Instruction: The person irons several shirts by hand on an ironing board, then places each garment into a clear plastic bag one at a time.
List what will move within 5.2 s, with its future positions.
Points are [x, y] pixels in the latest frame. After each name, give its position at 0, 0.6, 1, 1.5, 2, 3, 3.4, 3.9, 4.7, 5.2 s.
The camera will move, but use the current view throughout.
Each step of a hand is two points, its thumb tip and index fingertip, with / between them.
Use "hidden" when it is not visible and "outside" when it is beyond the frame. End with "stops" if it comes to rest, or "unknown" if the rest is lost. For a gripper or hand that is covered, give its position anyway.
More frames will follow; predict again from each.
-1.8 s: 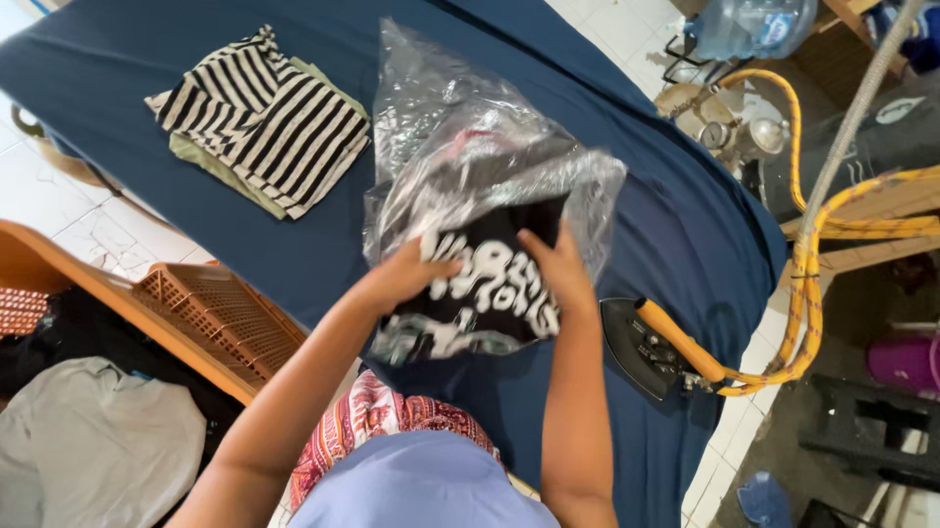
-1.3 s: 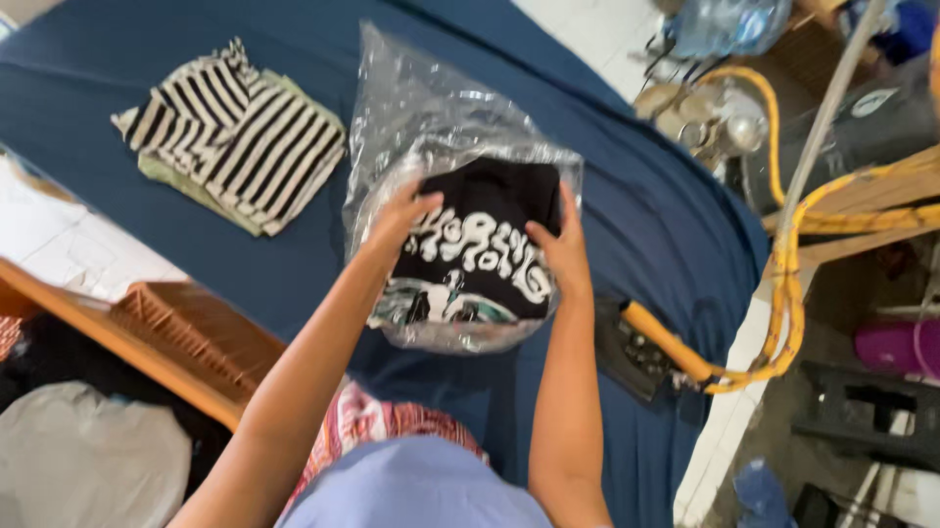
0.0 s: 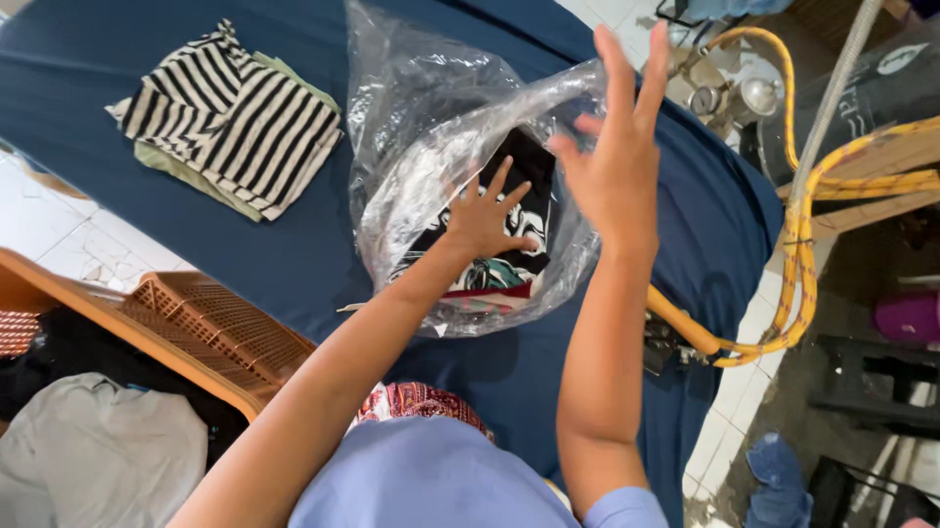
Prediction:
clear plastic bag: [463, 176] [490, 175] [454, 196] [473, 183] stops
folded black printed shirt: [485, 227] [476, 205] [416, 265] stops
black and white bold-striped garment: [228, 120] [228, 120] [228, 120] [228, 120] [184, 130] [350, 347] [474, 265] [480, 185] [472, 213] [493, 223]
left hand: [537, 250]/[528, 182] [538, 240]/[526, 178] [397, 341]/[409, 328] [217, 242]/[221, 234] [180, 198]/[168, 191] [279, 419]/[293, 367] [445, 268]/[431, 205] [460, 233]/[423, 165] [503, 194]/[478, 139] [313, 245]/[291, 229]
right hand: [555, 134]/[597, 47] [605, 307]/[621, 293] [438, 327]/[452, 302] [279, 333]/[268, 307] [193, 296]/[182, 265] [404, 355]/[355, 315] [529, 254]/[486, 243] [518, 231]/[561, 178] [496, 240]/[515, 207] [414, 290]/[426, 252]

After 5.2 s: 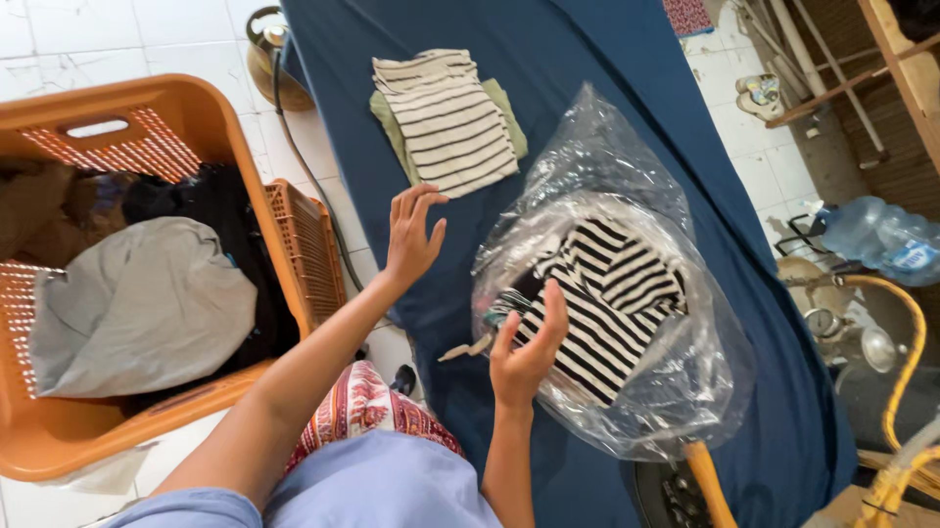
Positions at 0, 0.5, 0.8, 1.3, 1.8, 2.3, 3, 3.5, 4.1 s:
cream thin-striped garment: [445, 123] [438, 110] [444, 146] [416, 257] [563, 372] [653, 282] [659, 291] [714, 291] [714, 291]
light green shorts: [394, 135] [394, 135] [394, 135] [394, 135] [394, 135] [394, 135] [394, 135] [502, 150] [516, 270]
left hand: [446, 226]/[443, 203] [442, 165]/[436, 160] [406, 192]/[404, 187] [333, 271]/[363, 265] [540, 346]/[562, 331] [627, 276]/[627, 220] [573, 231]/[580, 183] [503, 173]/[490, 173] [556, 387]/[562, 357]
right hand: [518, 311]/[554, 288] [459, 295]/[469, 266] [452, 272]/[430, 261] [481, 278]/[441, 251] [672, 436]/[622, 370] [698, 312]/[719, 296] [606, 294]/[652, 276] [555, 293]/[583, 265] [638, 331]/[612, 287]

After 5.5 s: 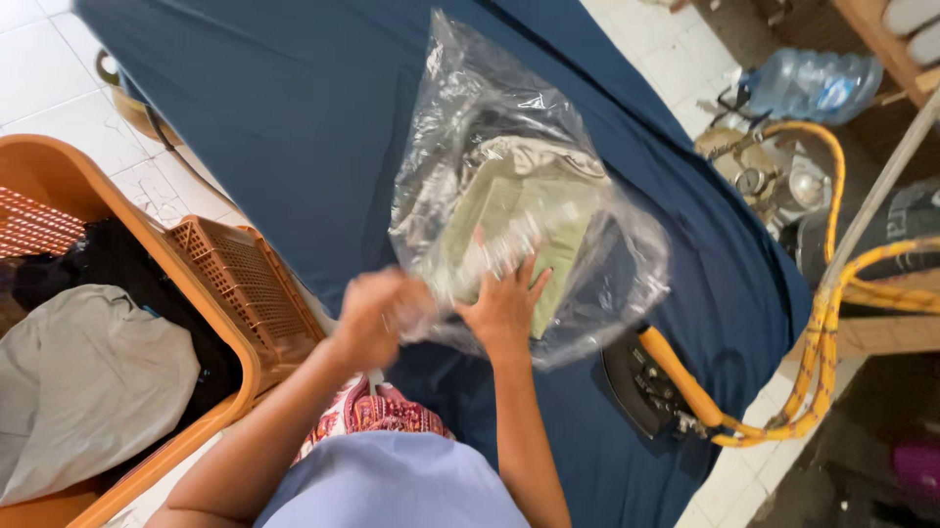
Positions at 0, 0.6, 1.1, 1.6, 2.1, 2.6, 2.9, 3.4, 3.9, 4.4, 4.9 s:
clear plastic bag: [514, 205] [516, 230] [494, 218] [501, 218] [391, 80] [333, 16] [336, 46] stops
cream thin-striped garment: [543, 158] [543, 158] [560, 136] [558, 119] outside hidden hidden hidden hidden hidden hidden
light green shorts: [521, 235] [537, 224] [530, 230] [530, 206] [421, 54] outside outside outside outside hidden hidden
gray t-shirt: [91, 384] [91, 384] [91, 384] [91, 384] [91, 384] [91, 384] [91, 384] [91, 384] [91, 384] [62, 349] [48, 341]
left hand: [406, 296]/[412, 293] [388, 283]/[395, 268] [474, 210]/[426, 165] [472, 189]/[450, 189] [346, 24]/[354, 40] outside [117, 61]/[114, 39] [227, 273]/[194, 250] [184, 325]/[154, 309] [153, 335]/[165, 303] [208, 328]/[190, 314]
right hand: [452, 302]/[489, 230] [508, 333]/[520, 277] [591, 248]/[604, 242] [574, 239]/[581, 223] [462, 98]/[486, 99] [405, 54]/[435, 58] [464, 65]/[486, 65] [276, 233]/[288, 213] [190, 334]/[192, 303] [179, 336]/[176, 302] [213, 314]/[199, 293]

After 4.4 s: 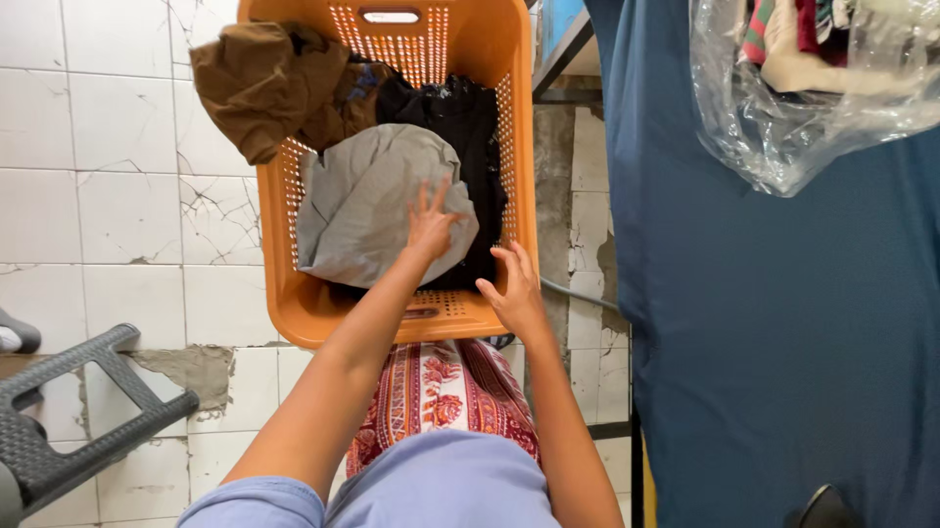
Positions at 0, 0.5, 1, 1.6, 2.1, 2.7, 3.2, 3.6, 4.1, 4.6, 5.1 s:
gray t-shirt: [382, 202] [412, 229] [773, 399] outside outside [824, 433] [931, 472] outside [907, 492] outside outside
left hand: [438, 236]/[463, 217] [521, 313]/[521, 294] [625, 367]/[653, 302] outside unknown
right hand: [480, 282]/[497, 250] [516, 284]/[520, 259] outside outside outside [865, 520]/[911, 523] outside outside outside outside outside

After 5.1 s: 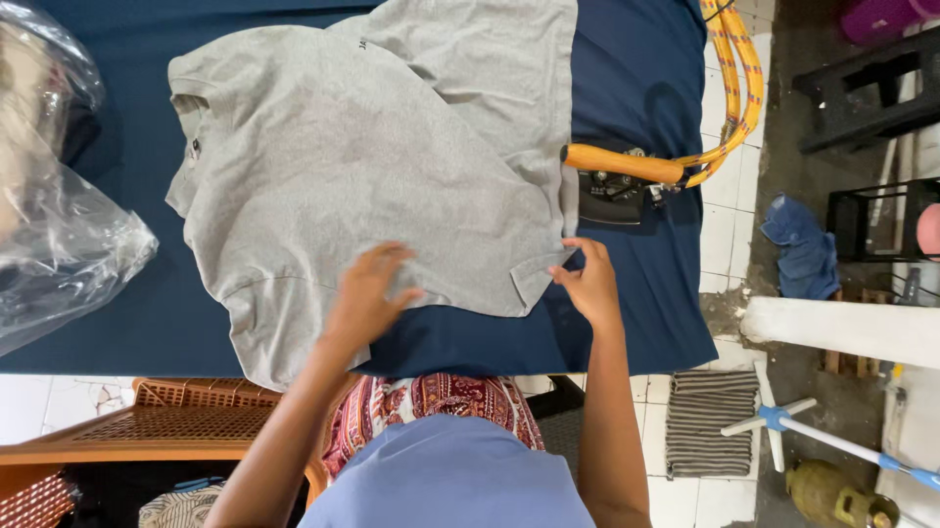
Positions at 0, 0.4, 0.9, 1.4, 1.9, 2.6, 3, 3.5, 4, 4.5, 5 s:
gray t-shirt: [382, 169] [391, 194] [407, 243] [404, 243] [423, 248] [426, 233] [429, 221] [441, 221] [434, 217] [427, 220] [429, 234]
left hand: [422, 297]/[411, 256] [515, 319]/[500, 313] [312, 331]/[242, 338] [288, 423]/[247, 404] [337, 295]/[263, 261] [327, 282]/[271, 265] [285, 258]/[223, 251] [269, 250]/[243, 259] [253, 239]/[239, 252] [251, 234]/[237, 250] [265, 240]/[248, 253]
right hand: [553, 269]/[568, 242] [542, 305]/[544, 280] [582, 313]/[593, 287] [560, 313]/[583, 274] [653, 351]/[684, 322] [586, 333]/[623, 292] [587, 326]/[622, 284] [593, 318]/[626, 272] [621, 330]/[658, 300] [585, 283]/[616, 267] [565, 259]/[570, 242]

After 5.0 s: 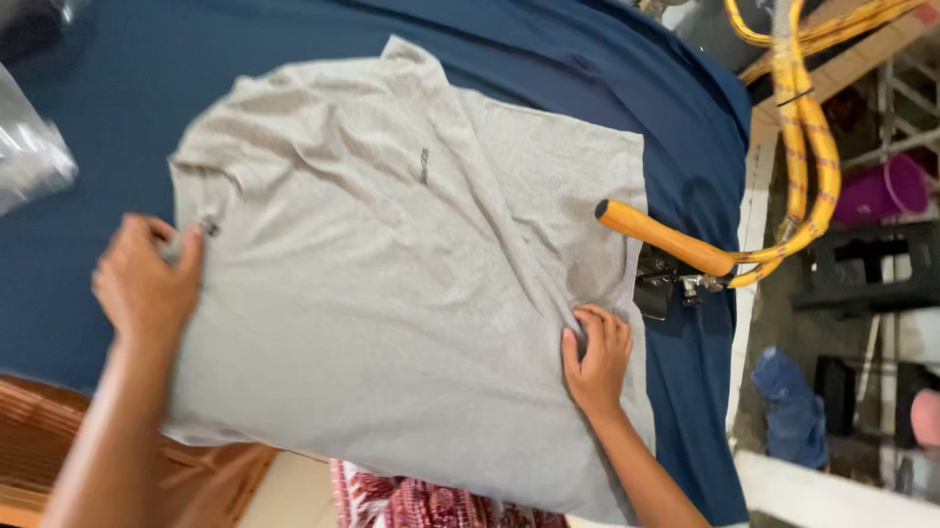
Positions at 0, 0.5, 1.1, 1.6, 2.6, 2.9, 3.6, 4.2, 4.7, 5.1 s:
gray t-shirt: [404, 271] [404, 224] [404, 224] [411, 205] [366, 196] [380, 199] [403, 196] [368, 133] stops
steam iron with orange handle: [661, 261] [662, 209] [690, 114] [676, 106] stops
left hand: [190, 231]/[161, 242] [472, 281]/[434, 217] [506, 284]/[477, 232] [512, 273]/[484, 218] [626, 340]/[618, 334] [573, 304]/[572, 289] [230, 99]/[120, 61] outside unknown
right hand: [564, 331]/[573, 310] [658, 205]/[698, 176] [707, 101]/[741, 87] [554, 41]/[561, 17] [639, 303]/[657, 303] [629, 238]/[649, 233] [511, 92]/[530, 48] outside [466, 146]/[456, 93] [552, 244]/[544, 194]

